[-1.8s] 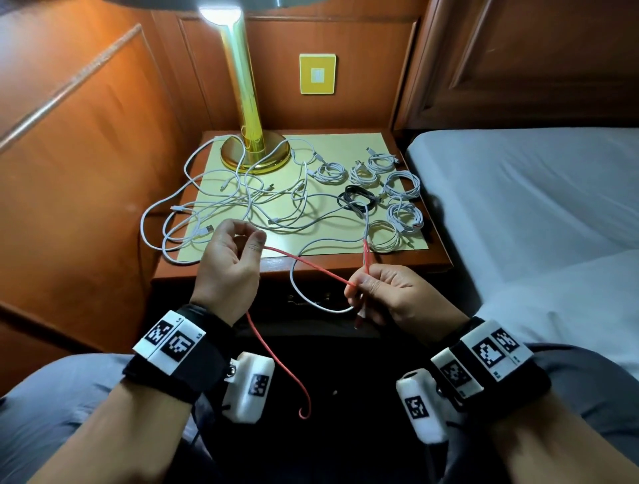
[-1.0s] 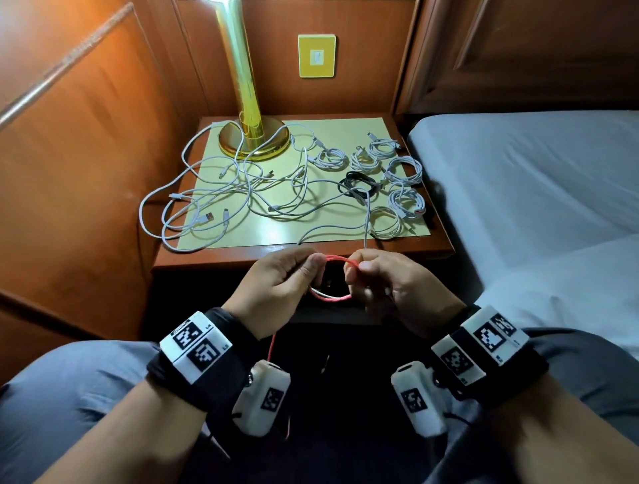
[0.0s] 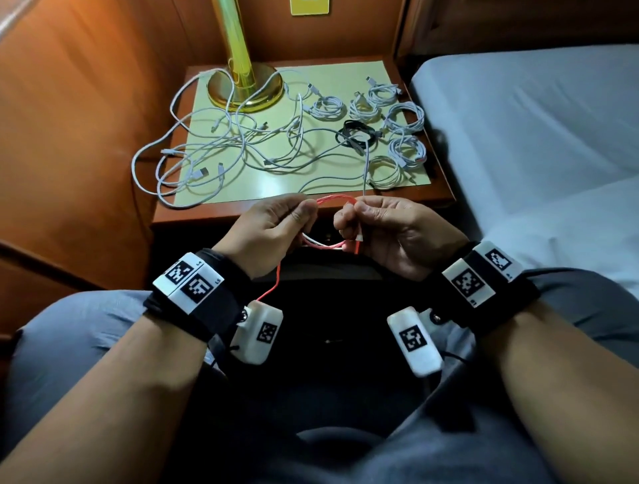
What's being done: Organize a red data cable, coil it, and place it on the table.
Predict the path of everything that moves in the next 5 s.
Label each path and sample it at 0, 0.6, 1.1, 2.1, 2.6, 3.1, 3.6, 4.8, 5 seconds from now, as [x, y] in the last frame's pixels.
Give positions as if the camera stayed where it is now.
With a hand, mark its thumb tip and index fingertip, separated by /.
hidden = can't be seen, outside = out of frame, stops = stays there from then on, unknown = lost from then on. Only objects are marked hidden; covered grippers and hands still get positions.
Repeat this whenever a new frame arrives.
red data cable: [332, 199] [330, 209] [339, 183] [326, 206] [330, 211] [325, 204] [329, 215] [337, 207] [333, 212]
left hand: [315, 201]/[303, 232] [312, 203]/[300, 226] [276, 186]/[288, 185] [304, 206]/[311, 208] [315, 209]/[323, 219] [309, 201]/[315, 214] [318, 212]/[326, 222] [317, 215]/[330, 227] [312, 210]/[321, 218]
right hand: [353, 207]/[346, 219] [350, 229]/[331, 226] [372, 192]/[368, 208] [357, 204]/[351, 187] [340, 216]/[337, 195] [341, 216]/[342, 194] [340, 220]/[333, 208] [348, 218]/[355, 203] [343, 226]/[336, 209]

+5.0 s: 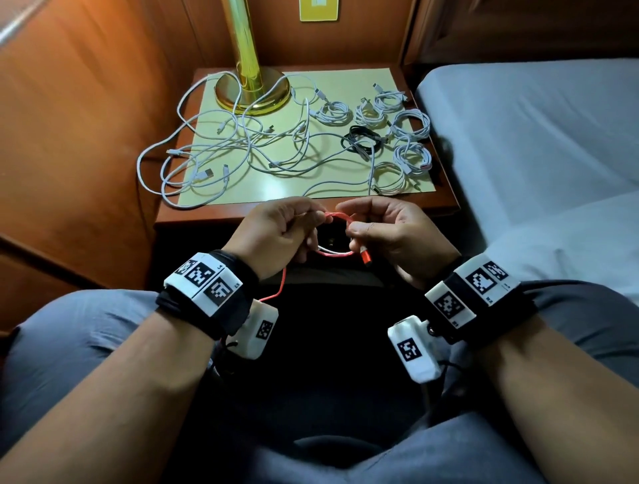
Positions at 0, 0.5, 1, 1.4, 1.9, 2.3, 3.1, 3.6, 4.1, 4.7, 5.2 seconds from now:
red data cable: [337, 217] [336, 220] [385, 158] [341, 219] [337, 227] [337, 213] [328, 240] [383, 182] [347, 219] [334, 223] [338, 230]
left hand: [317, 214]/[326, 222] [329, 218]/[317, 217] [284, 193]/[292, 190] [342, 232]/[336, 234] [339, 230]/[332, 229] [329, 221]/[333, 225] [322, 220]/[321, 218] [272, 194]/[275, 195] [349, 244]/[342, 236] [343, 230]/[325, 239] [333, 212]/[339, 227]
right hand: [348, 231]/[341, 214] [349, 228]/[343, 235] [428, 164]/[421, 178] [348, 227]/[345, 236] [357, 207]/[351, 222] [347, 211]/[345, 209] [350, 206]/[342, 234] [417, 166]/[410, 184] [344, 227]/[350, 242] [363, 195]/[372, 224] [363, 197]/[375, 224]

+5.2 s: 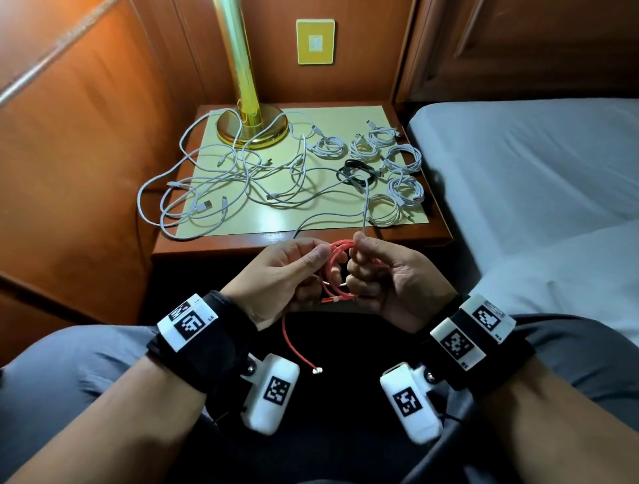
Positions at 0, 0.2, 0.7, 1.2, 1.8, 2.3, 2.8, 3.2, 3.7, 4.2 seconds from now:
red data cable: [332, 265] [335, 250] [348, 254] [367, 227] [338, 274] [338, 270] [332, 264] [330, 273] [328, 285] [340, 267]
left hand: [328, 248]/[334, 262] [324, 242]/[323, 265] [306, 246]/[318, 244] [317, 276]/[330, 272] [328, 258]/[312, 255] [349, 279]/[339, 258] [331, 257]/[325, 268] [330, 252]/[318, 272] [334, 268]/[316, 279] [300, 253]/[308, 247]
right hand: [357, 233]/[369, 260] [353, 241]/[358, 260] [374, 227]/[389, 242] [381, 222]/[379, 233] [349, 248]/[343, 261] [349, 247]/[351, 260] [347, 242]/[338, 252] [333, 261]/[330, 258] [335, 279]/[338, 287] [353, 254]/[360, 275]

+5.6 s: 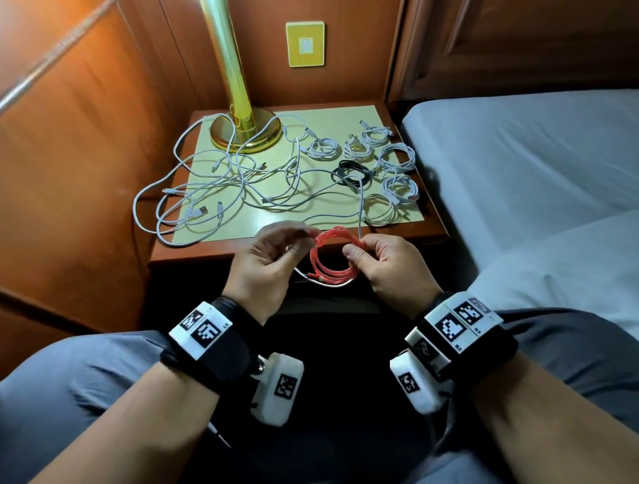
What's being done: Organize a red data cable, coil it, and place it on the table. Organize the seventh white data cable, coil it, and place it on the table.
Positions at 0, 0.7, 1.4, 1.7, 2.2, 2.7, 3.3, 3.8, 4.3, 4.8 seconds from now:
red data cable: [334, 255] [341, 248] [325, 245] [322, 199] [327, 105] [342, 115] [340, 126] stops
white data cable: [360, 208] [360, 208] [360, 208] [360, 208] [360, 208] [360, 208] [360, 208] [360, 208] [323, 189] [289, 170]
left hand: [313, 239]/[314, 231] [327, 268]/[317, 267] [313, 248]/[320, 247] [312, 198]/[317, 210] [327, 98]/[321, 109] [344, 110]/[337, 115] [324, 82]/[317, 94] [288, 184]/[288, 191] [297, 194]/[294, 197] [263, 174]/[270, 174]
right hand: [343, 246]/[350, 265] [350, 236]/[351, 251] [339, 238]/[336, 250] [376, 201]/[374, 198] [414, 146]/[412, 153] [417, 143]/[415, 153] [397, 169]/[399, 175] [344, 189]/[356, 180] [318, 192]/[321, 180] [289, 157]/[288, 148]

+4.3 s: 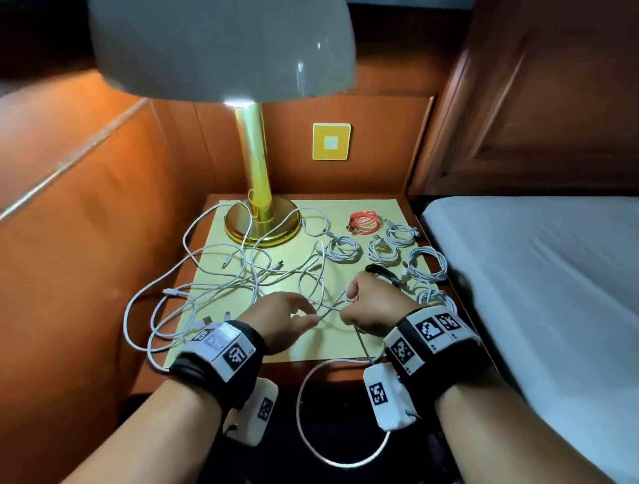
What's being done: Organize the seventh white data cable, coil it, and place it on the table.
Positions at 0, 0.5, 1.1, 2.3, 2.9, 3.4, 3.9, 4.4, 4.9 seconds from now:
white data cable: [349, 304] [313, 284] [321, 263] [342, 245] [293, 274] [312, 254] [362, 234] [436, 229] [370, 262]
left hand: [321, 315]/[316, 314] [284, 290]/[292, 292] [208, 266]/[214, 267] [263, 267]/[252, 280] [213, 224]/[235, 230] [230, 236]/[244, 221] [293, 309]/[296, 284] [244, 299]/[235, 279] [295, 330]/[309, 296]
right hand: [345, 314]/[349, 298] [317, 276]/[316, 266] [360, 218]/[354, 231] [424, 215]/[406, 226] [319, 285]/[330, 263] [321, 252]/[316, 276] [382, 207]/[377, 244] [447, 201]/[425, 235] [378, 251]/[390, 287]

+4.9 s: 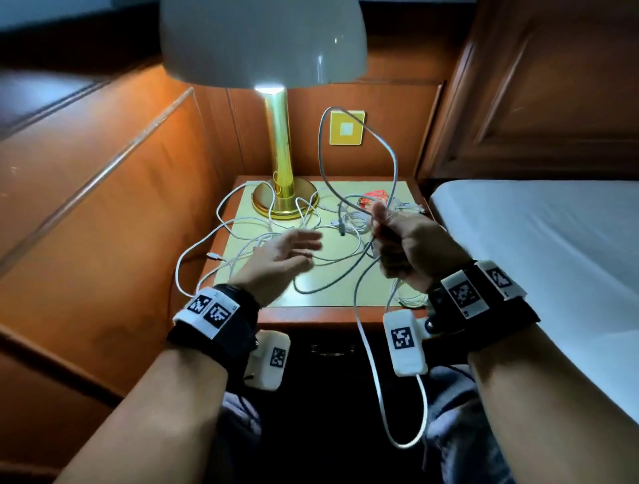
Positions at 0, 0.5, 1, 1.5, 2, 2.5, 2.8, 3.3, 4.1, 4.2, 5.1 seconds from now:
white data cable: [371, 215] [357, 368] [290, 417] [334, 337] [359, 367] [370, 288] [373, 364] [375, 360] [360, 344] [357, 349] [362, 345]
left hand: [312, 263]/[323, 242] [334, 348]/[339, 325] [280, 349]/[302, 339] [332, 353]/[339, 373] [358, 355]/[336, 353] [316, 326]/[317, 328] [361, 364]/[364, 364] [363, 352]/[366, 346] [348, 329]/[339, 350] [348, 337]/[330, 351] [337, 327]/[344, 334]
right hand: [377, 203]/[384, 228] [370, 344]/[376, 378] [346, 419]/[351, 402] [362, 376]/[359, 371] [362, 369]/[365, 400] [436, 298]/[413, 288] [384, 350]/[368, 342] [392, 350]/[392, 366] [380, 335]/[362, 342] [382, 340]/[360, 345] [381, 331]/[377, 360]

